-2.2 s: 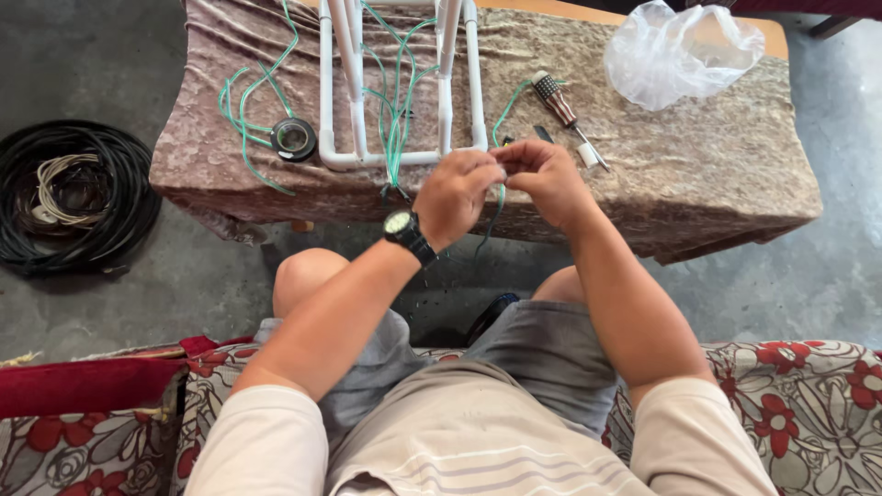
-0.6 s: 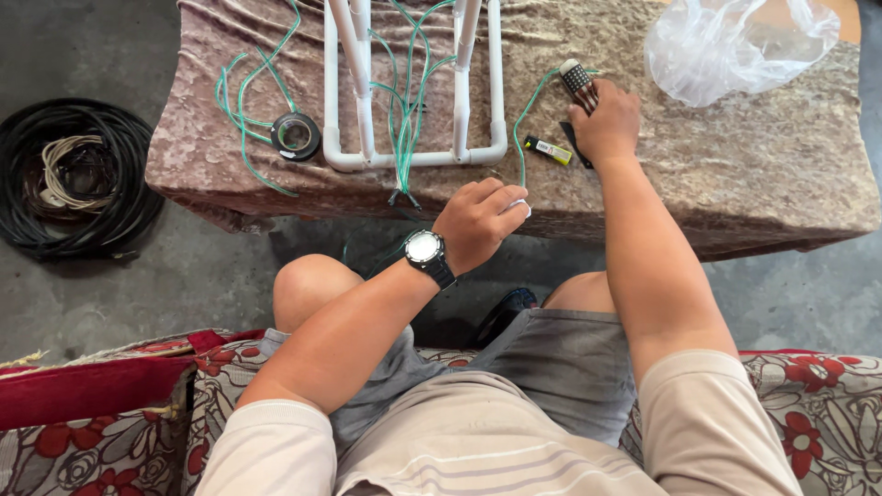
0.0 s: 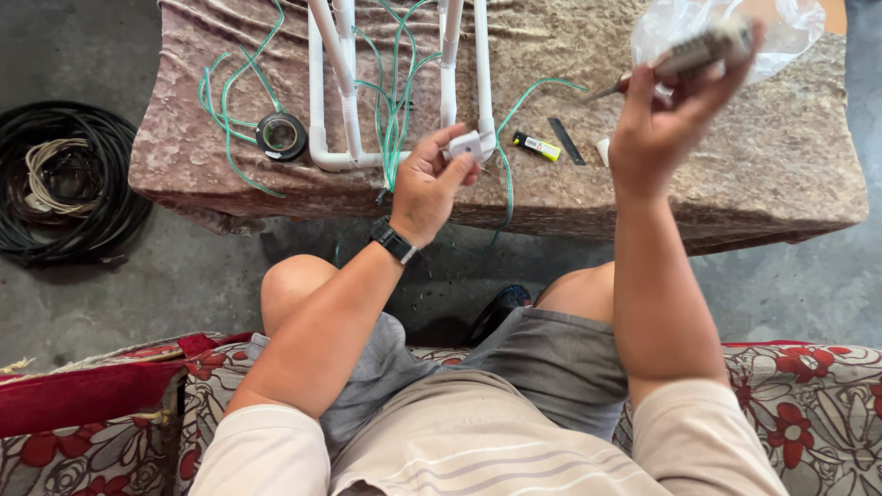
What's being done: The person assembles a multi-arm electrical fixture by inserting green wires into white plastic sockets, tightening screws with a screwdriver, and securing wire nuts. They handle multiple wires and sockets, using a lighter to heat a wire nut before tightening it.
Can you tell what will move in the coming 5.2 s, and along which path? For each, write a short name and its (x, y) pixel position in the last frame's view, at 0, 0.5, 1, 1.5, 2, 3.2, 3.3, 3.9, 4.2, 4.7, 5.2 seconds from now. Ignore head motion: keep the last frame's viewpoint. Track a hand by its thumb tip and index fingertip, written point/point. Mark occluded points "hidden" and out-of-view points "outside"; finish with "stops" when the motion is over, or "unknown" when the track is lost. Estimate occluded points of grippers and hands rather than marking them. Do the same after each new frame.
screwdriver with patterned handle: (689, 58) (613, 101) (548, 177) (504, 191) (483, 183) (396, 117) (401, 126) (390, 136) (378, 155) (363, 148) (347, 140)
metal screwdriver shaft: (599, 94) (441, 317) (441, 317) (441, 317) (441, 317) hidden hidden hidden hidden hidden hidden
white electrical plug housing: (464, 146) (445, 136) (458, 162) hidden hidden hidden hidden hidden hidden hidden hidden
metal plug prong insert: hidden (466, 125) (476, 154) hidden hidden hidden hidden hidden hidden hidden hidden
left hand: (467, 155)/(464, 128) (443, 141)/(442, 123) (458, 161)/(459, 148) (476, 186)/(491, 176) (482, 214)/(478, 184) (400, 164)/(396, 138) (405, 174)/(400, 149) (395, 182)/(388, 159) (382, 202)/(359, 170) (371, 192)/(357, 165) (346, 189)/(326, 154)
right hand: (644, 73)/(749, 47) (582, 107)/(676, 65) (524, 189)/(530, 149) (484, 189)/(502, 156) (461, 203)/(502, 162) (405, 299)/(397, 295) (404, 295)/(396, 291) (403, 292)/(392, 289) (400, 291)/(388, 289) (394, 295)/(381, 294) (394, 292)/(381, 293)

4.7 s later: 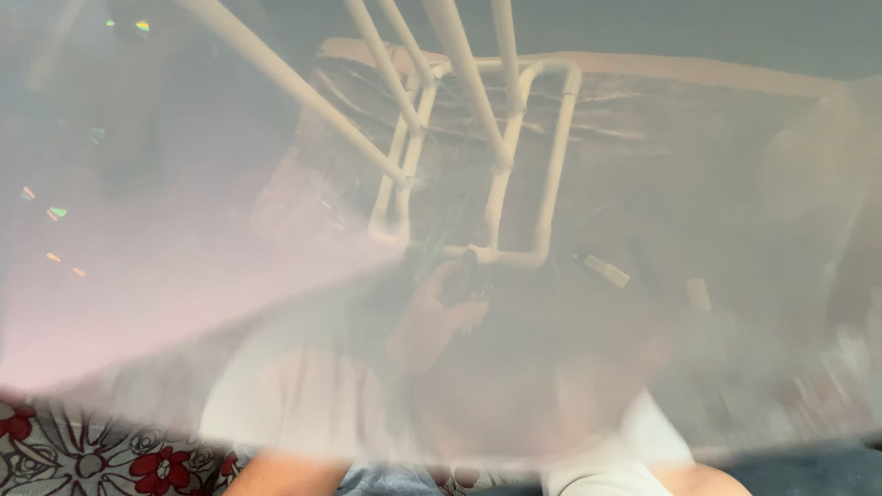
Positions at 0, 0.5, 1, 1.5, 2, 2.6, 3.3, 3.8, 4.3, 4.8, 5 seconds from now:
screwdriver with patterned handle: (473, 271) (453, 264) (433, 258) (413, 197) (426, 202) (450, 213) (468, 222) (505, 227) (488, 221) (497, 224) (513, 227)
metal screwdriver shaft: hidden hidden hidden (474, 245) (488, 247) (546, 230) (582, 269) (607, 291) (587, 259) (594, 287) (602, 297)
white electrical plug housing: hidden hidden hidden hidden hidden (472, 240) (495, 240) (534, 258) hidden hidden hidden
left hand: (481, 308)/(475, 267) (453, 302)/(442, 257) (450, 281)/(443, 254) (426, 219)/(417, 193) (424, 190)/(450, 206) (453, 204)/(482, 214) (468, 211)/(497, 219) (517, 224)/(536, 225) (490, 211)/(513, 211) (510, 222)/(525, 215) (530, 229)/(542, 223)
right hand: (516, 365)/(504, 359) (517, 362)/(503, 358) (487, 351)/(471, 352) (508, 268)/(476, 263) (485, 260)/(476, 243) (540, 235)/(550, 217) (576, 270)/(590, 268) (579, 284)/(590, 286) (629, 254)/(637, 247) (770, 203)/(791, 201) (635, 259)/(645, 248)

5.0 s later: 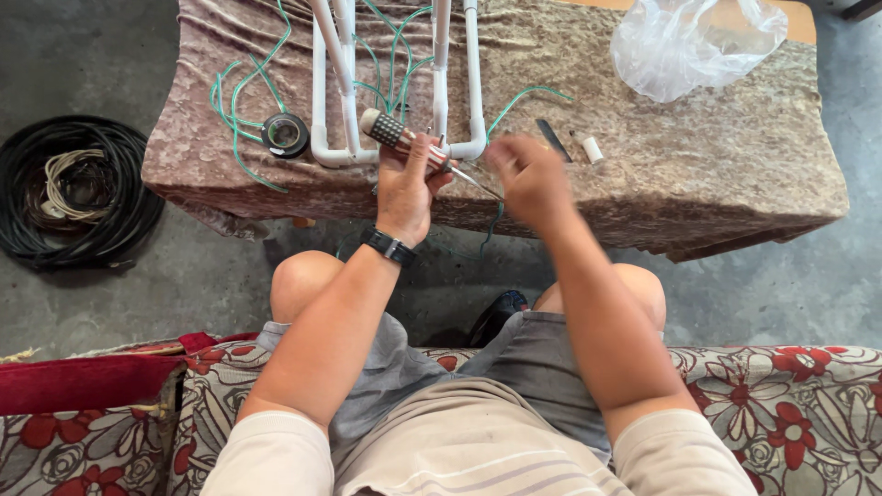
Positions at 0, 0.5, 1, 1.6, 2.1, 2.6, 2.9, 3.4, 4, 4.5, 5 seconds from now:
screwdriver with patterned handle: (404, 139) (471, 196) (489, 199) (516, 192) (496, 211) (481, 214) (482, 211) (484, 208) (497, 173) (492, 169) (497, 153)
metal screwdriver shaft: (477, 183) (491, 162) (504, 143) (506, 120) (454, 143) (436, 144) (439, 140) (438, 139) (431, 128) (435, 135) (426, 121)
white electrical plug housing: hidden hidden (471, 177) (399, 113) (413, 110) (413, 107) (413, 109) (415, 106) (402, 104) (405, 111) (391, 105)
metal plug prong insert: hidden hidden hidden (413, 94) (430, 100) (431, 98) (433, 101) (433, 97) (417, 90) (419, 99) (402, 88)
left hand: (420, 135)/(424, 137) (490, 190)/(477, 170) (485, 207)/(483, 155) (407, 121)/(401, 89) (417, 118)/(414, 104) (413, 114)/(416, 98) (418, 115)/(418, 103) (417, 113)/(418, 100) (407, 110)/(404, 98) (410, 120)/(409, 107) (401, 109)/(391, 96)
right hand: (493, 156)/(497, 149) (492, 159)/(474, 146) (509, 153)/(503, 136) (521, 157)/(507, 131) (482, 209)/(473, 159) (468, 201)/(460, 164) (471, 197)/(461, 166) (473, 193)/(460, 166) (507, 153)/(493, 144) (492, 176)/(498, 167) (524, 143)/(520, 125)

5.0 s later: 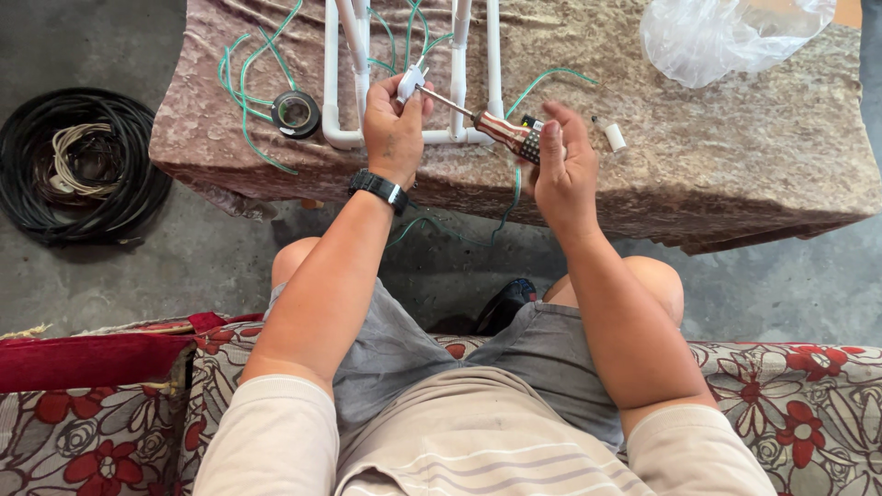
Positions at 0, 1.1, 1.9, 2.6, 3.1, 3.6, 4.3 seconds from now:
screwdriver with patterned handle: (518, 138) (526, 133) (531, 124) (522, 150) (532, 131) stops
right hand: (547, 129)/(543, 110) (516, 151)/(561, 97) (537, 135)/(578, 86) (513, 146)/(546, 110) (536, 138)/(571, 97) (535, 144)/(565, 101) (535, 150)/(566, 108)

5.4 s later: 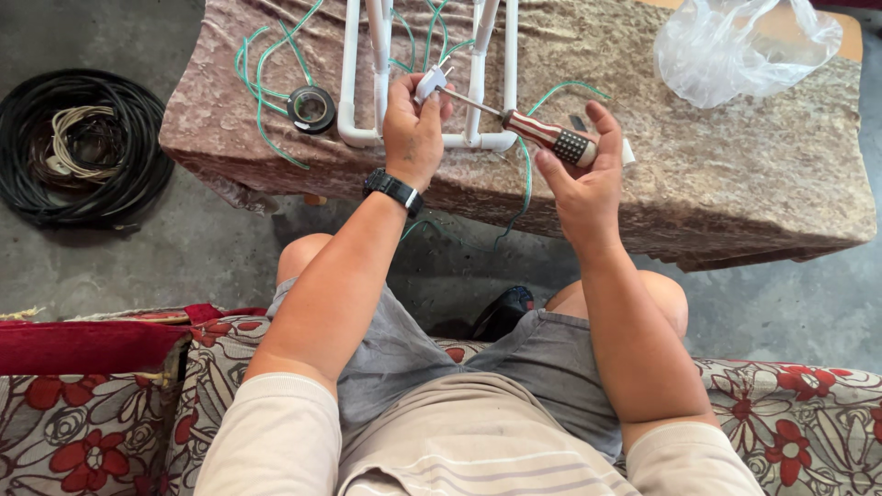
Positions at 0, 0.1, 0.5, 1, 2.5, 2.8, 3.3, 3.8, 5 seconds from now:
screwdriver with patterned handle: (551, 138) (543, 140) (542, 142) (542, 143) (654, 71) stops
metal screwdriver shaft: (470, 102) (471, 106) (467, 105) (467, 105) (600, 48) stops
white electrical plug housing: (430, 84) (429, 85) (429, 82) (430, 87) (468, 101) (505, 126) (511, 132) (509, 134) (492, 137)
metal plug prong insert: (446, 66) (446, 67) (446, 66) (446, 70) (488, 99) (498, 106) (513, 117) hidden (485, 166)
left hand: (438, 90)/(431, 80) (437, 90)/(431, 79) (435, 90)/(429, 78) (434, 93)/(429, 81) (460, 107)/(463, 86) (497, 143)/(499, 115) (505, 150)/(500, 122) (505, 149)/(508, 120) (481, 137)/(484, 121)
right hand: (548, 157)/(588, 115) (566, 139)/(580, 109) (556, 147)/(563, 127) (538, 164)/(549, 140) (604, 112)/(622, 101) (512, 136)/(505, 125) stops

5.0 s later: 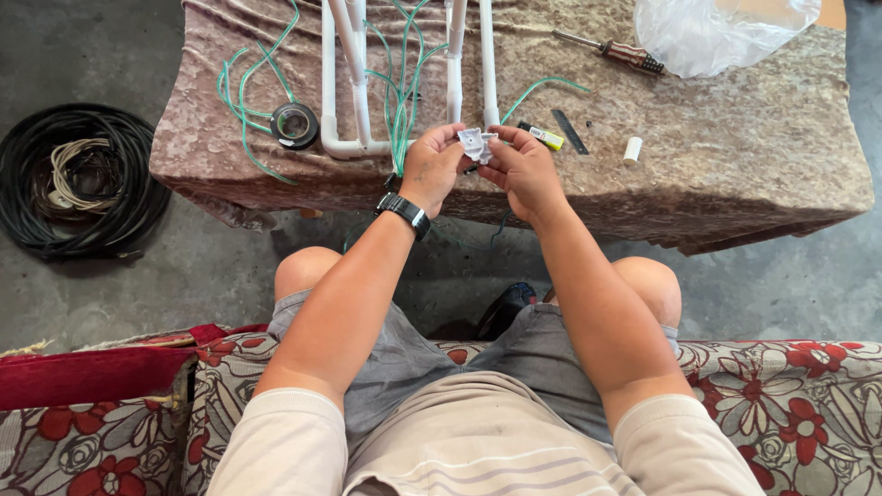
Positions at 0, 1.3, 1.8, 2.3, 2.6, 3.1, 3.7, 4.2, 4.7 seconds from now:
white electrical plug housing: (471, 142) (588, 149) (591, 152) (590, 163) stops
white plug cover half: (485, 153) (596, 141) (594, 142) (597, 154) (602, 154) (610, 153) stops
metal plug prong insert: (470, 169) (470, 169) (470, 169) (470, 169) (470, 169) (472, 161) (475, 150) (452, 138) (460, 137)
left hand: (463, 142)/(466, 126) (495, 161)/(494, 153) (550, 164)/(553, 151) (553, 159)/(559, 148) (477, 131)/(475, 125) (463, 166)/(461, 157) (467, 149)/(472, 144) (459, 142)/(459, 133) (469, 144)/(470, 134)
right hand: (495, 139)/(490, 129) (582, 151)/(586, 133) (585, 149)/(583, 133) (596, 140)/(600, 125) (545, 131)/(555, 133) (455, 176)/(454, 162) (476, 165)/(482, 143) (504, 137)/(521, 111) (620, 94)/(620, 59)

